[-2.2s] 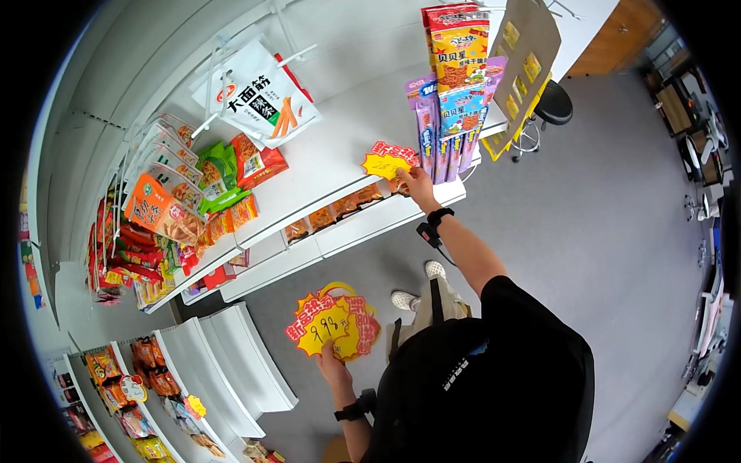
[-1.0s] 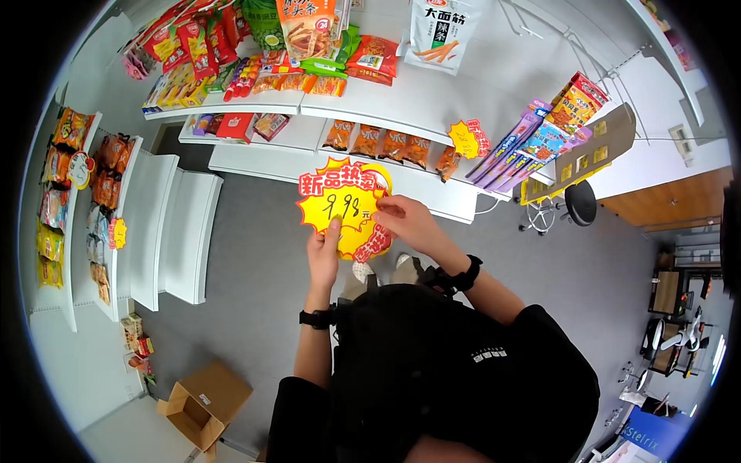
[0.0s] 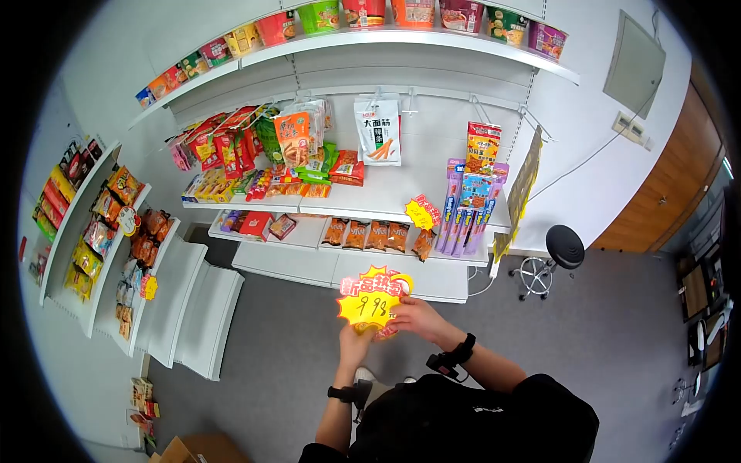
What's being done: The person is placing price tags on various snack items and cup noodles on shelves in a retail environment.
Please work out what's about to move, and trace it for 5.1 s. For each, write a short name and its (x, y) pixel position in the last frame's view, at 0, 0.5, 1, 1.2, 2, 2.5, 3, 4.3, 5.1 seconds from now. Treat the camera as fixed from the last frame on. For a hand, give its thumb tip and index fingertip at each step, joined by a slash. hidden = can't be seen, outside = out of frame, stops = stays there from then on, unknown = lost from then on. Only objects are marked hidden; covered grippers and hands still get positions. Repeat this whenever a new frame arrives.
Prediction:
stack of price tags: (382, 309) (315, 316) (247, 359) (239, 359) (215, 319) (212, 294) (201, 287) (139, 331) (138, 329)
yellow starburst 9.9 price tag: (370, 301) (301, 324) (231, 342) (222, 343) (204, 303) (198, 277) (185, 269) (59, 227) (61, 227)
left hand: (375, 329)/(372, 318) (310, 345)/(306, 337) (242, 366)/(240, 358) (232, 366)/(230, 359) (208, 324)/(206, 324) (208, 298)/(206, 295) (193, 285)/(194, 294) (136, 336)/(140, 342) (134, 334)/(138, 338)
right hand: (393, 309)/(389, 304) (326, 326)/(316, 318) (252, 339)/(248, 339) (241, 338)/(239, 339) (215, 291)/(213, 296) (210, 272)/(210, 276) (196, 263)/(196, 266) (62, 221)/(65, 222) (65, 223)/(73, 216)

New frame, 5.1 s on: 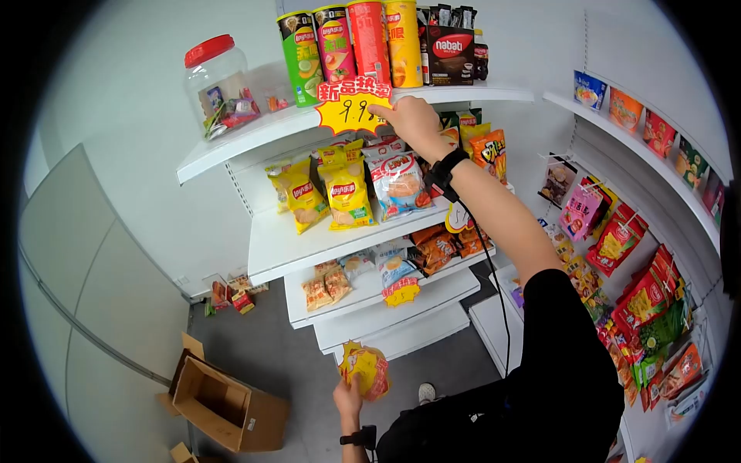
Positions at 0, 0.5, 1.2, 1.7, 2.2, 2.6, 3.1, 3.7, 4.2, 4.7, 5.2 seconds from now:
stack of price tags: (365, 370) (349, 377) (402, 396) (505, 399) (548, 410) (522, 420) (474, 425) (427, 417) (426, 412) (422, 412) (398, 401)
yellow starburst 9.98 price tag: hidden hidden (412, 402) (517, 398) (557, 408) (536, 420) (492, 425) (440, 417) (445, 411) (481, 389) (450, 435)
round white 6.6 promotion price tag: hidden hidden hidden hidden hidden hidden hidden hidden (429, 412) (426, 412) (402, 399)
left hand: (355, 374)/(351, 375) (338, 386)/(336, 383) (380, 406)/(390, 403) (509, 425)/(507, 410) (546, 439)/(549, 419) (525, 448)/(530, 433) (478, 450)/(485, 436) (434, 433)/(443, 430) (431, 427)/(441, 425) (420, 429)/(429, 426) (400, 419)/(414, 413)
right hand: (371, 110)/(399, 118) (396, 107)/(407, 128) (438, 388)/(434, 379) (530, 403)/(532, 386) (564, 412)/(565, 390) (537, 448)/(542, 414) (494, 445)/(492, 432) (453, 428)/(448, 420) (454, 415)/(457, 416) (491, 396)/(489, 397) (475, 441)/(459, 438)

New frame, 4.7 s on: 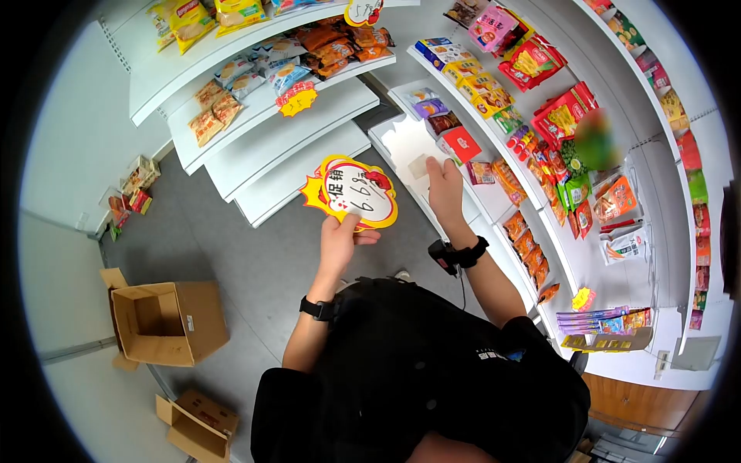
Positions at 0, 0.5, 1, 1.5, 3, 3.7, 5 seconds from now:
stack of price tags: (353, 192) (321, 186) (315, 187) (326, 202) (405, 219) (448, 125) (575, 203)
yellow starburst 9.98 price tag: (415, 155) (397, 210) (384, 234) (403, 247) (512, 252) (658, 196) (689, 319)
round white 6.6 promotion price tag: (358, 191) (325, 183) (318, 184) (329, 198) (408, 218) (451, 126) (574, 204)
left hand: (357, 214)/(366, 211) (330, 209)/(343, 201) (331, 208)/(341, 199) (351, 225)/(359, 216) (419, 242)/(414, 233) (451, 146)/(447, 149) (566, 216)/(566, 228)
right hand: (429, 161)/(426, 166) (428, 216)/(410, 210) (413, 261)/(399, 236) (427, 260)/(434, 221) (522, 269)/(518, 261) (651, 218)/(650, 214) (686, 327)/(684, 324)

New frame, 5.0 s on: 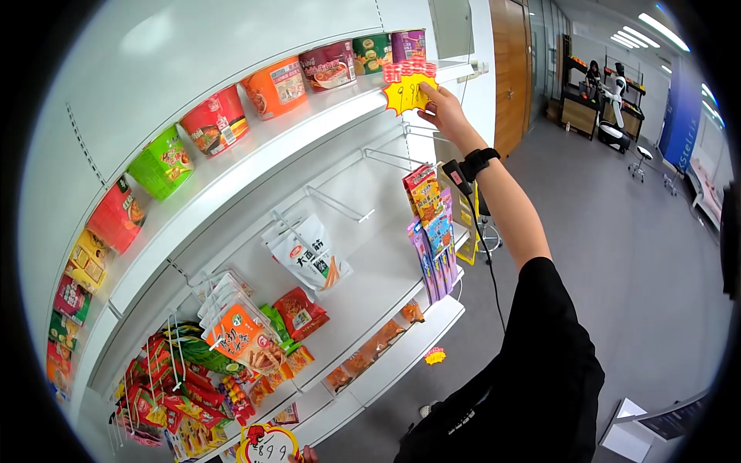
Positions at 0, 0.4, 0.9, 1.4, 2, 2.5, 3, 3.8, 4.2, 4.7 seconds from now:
stack of price tags: (267, 447) (273, 450) outside outside outside outside outside outside outside outside
round white 6.6 promotion price tag: (269, 447) (274, 447) outside outside outside outside outside outside outside outside
left hand: (287, 457)/(300, 456) (292, 453)/(295, 446) outside outside outside outside outside outside outside outside
right hand: (425, 85)/(421, 90) (416, 81)/(419, 90) (477, 125)/(472, 131) (424, 436)/(419, 436) outside (476, 455)/(457, 444) (488, 448)/(468, 443) outside outside outside

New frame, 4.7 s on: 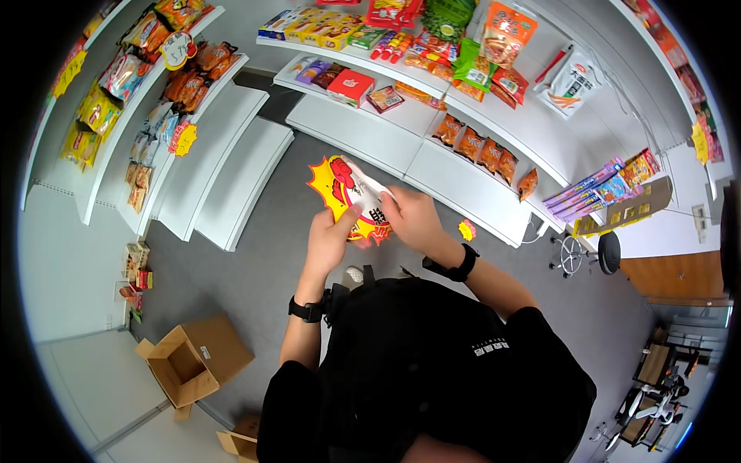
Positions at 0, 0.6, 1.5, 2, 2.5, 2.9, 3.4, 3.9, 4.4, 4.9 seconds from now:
stack of price tags: (350, 203) (309, 174) (292, 172) (280, 152) (291, 149) (297, 154) (309, 141) (332, 111) (365, 90) (396, 72)
round white 6.6 promotion price tag: (368, 183) (337, 152) (379, 120) (287, 168) (271, 212) (284, 214) (310, 191) (474, 122) (482, 115) (481, 118)
round white 59.99 promotion price tag: (360, 203) (318, 172) (298, 168) (285, 145) (295, 146) (302, 151) (313, 139) (336, 110) (368, 90) (400, 72)
left hand: (357, 206)/(366, 212) (313, 178)/(324, 184) (284, 188)/(292, 187) (282, 176)/(294, 169) (265, 201)/(280, 191) (277, 194)/(291, 186) (304, 155)/(310, 156) (330, 120)/(333, 123) (364, 99)/(364, 103) (393, 80)/(393, 86)
right hand: (383, 198)/(388, 201) (351, 159)/(349, 168) (401, 125)/(393, 127) (310, 201)/(303, 179) (304, 211)/(298, 191) (305, 211)/(308, 188) (337, 194)/(338, 185) (477, 131)/(478, 129) (486, 122)/(488, 128) (485, 122)/(492, 133)

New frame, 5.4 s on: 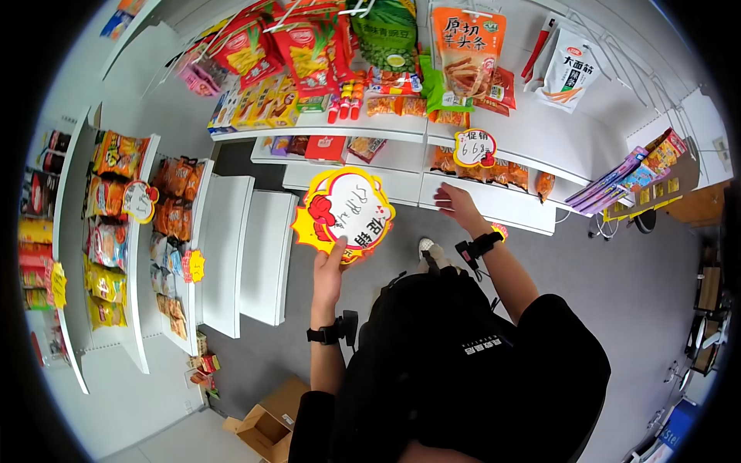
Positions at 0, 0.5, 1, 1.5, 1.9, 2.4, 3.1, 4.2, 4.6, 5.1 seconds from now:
stack of price tags: (344, 213) (341, 304) (300, 303) (291, 293) (302, 287) (294, 282) (275, 266) (287, 242) (293, 240) (295, 271)
round white 59.99 promotion price tag: (351, 210) (346, 308) (365, 304) (328, 311) (333, 326) (363, 296) (394, 141) (402, 134) stops
left hand: (342, 240)/(349, 233) (344, 324)/(351, 324) (301, 320)/(314, 316) (309, 316)/(319, 308) (313, 317)/(319, 322) (301, 303)/(312, 297) (283, 284)/(291, 278) (296, 258)/(298, 255) (302, 259)/(308, 256) (296, 296)/(302, 295)
right hand: (443, 184)/(438, 190) (360, 309)/(346, 276) (380, 295)/(380, 281) (347, 314)/(348, 299) (353, 322)/(349, 316) (377, 297)/(375, 288) (398, 151)/(401, 148) (404, 140)/(412, 146) (395, 182)/(397, 190) (318, 255)/(317, 241)

